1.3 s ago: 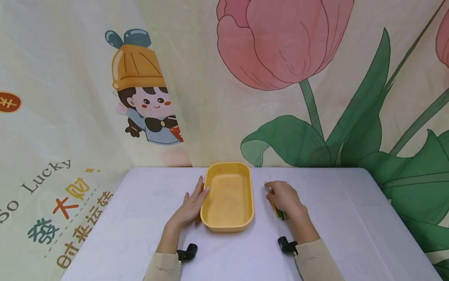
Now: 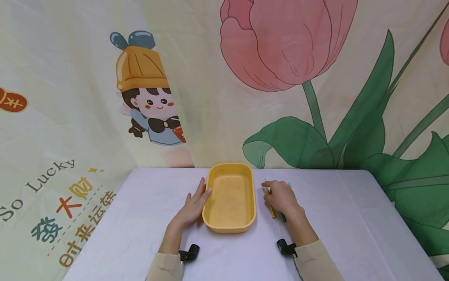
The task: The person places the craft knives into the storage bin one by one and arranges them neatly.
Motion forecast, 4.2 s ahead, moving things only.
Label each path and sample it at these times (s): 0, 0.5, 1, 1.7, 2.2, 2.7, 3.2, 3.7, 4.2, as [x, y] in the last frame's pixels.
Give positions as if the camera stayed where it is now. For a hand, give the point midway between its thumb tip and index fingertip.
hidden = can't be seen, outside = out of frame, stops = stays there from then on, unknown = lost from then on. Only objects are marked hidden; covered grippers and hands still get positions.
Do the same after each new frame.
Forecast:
gold craft knife with clear cap: [269, 197] [265, 192] [260, 187] [247, 188] [240, 188] [234, 190] [229, 191] [224, 194] [222, 199]
right hand: [252, 189] [249, 181] [246, 176] [234, 177] [225, 179] [219, 181] [214, 182] [209, 184] [207, 188]

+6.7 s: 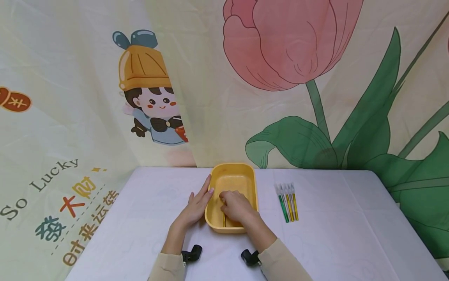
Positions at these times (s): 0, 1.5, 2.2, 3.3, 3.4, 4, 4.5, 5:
right hand: [209, 200] [214, 191] [225, 182] [247, 174] [249, 173] [255, 175] [260, 180] [260, 184]

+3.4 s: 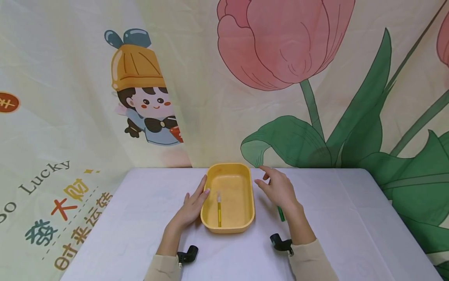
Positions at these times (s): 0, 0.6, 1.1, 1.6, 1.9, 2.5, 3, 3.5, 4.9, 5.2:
right hand: [245, 173] [251, 174] [255, 179] [256, 183] [256, 186] [256, 191] [256, 193] [255, 194] [256, 190] [252, 186]

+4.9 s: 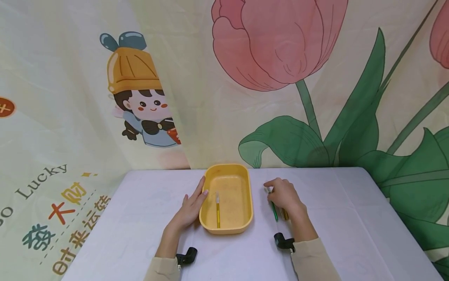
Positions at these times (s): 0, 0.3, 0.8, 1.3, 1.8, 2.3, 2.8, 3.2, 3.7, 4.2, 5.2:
green craft knife with clear cap: [272, 203] [269, 201] [266, 195] [258, 188] [250, 187] [247, 187] [239, 189] [236, 190] [231, 192] [229, 194] [223, 201]
right hand: [255, 190] [250, 186] [248, 180] [242, 175] [235, 174] [233, 174] [224, 176] [221, 179] [216, 181] [214, 183] [207, 188]

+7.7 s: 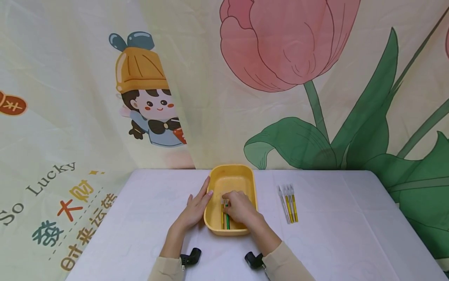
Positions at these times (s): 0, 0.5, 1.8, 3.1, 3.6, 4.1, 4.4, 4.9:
right hand: [211, 201] [211, 203] [213, 197] [230, 180] [239, 176] [247, 175] [252, 175] [258, 177]

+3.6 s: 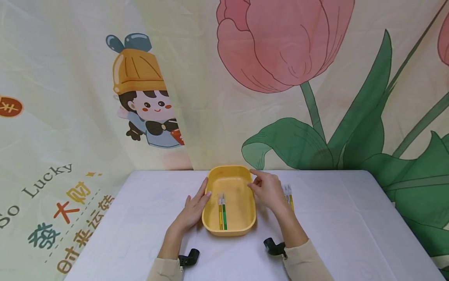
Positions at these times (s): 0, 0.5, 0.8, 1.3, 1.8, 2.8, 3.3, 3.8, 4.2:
right hand: [237, 177] [244, 176] [250, 176] [255, 177] [259, 180] [263, 185] [262, 188] [261, 193] [259, 195]

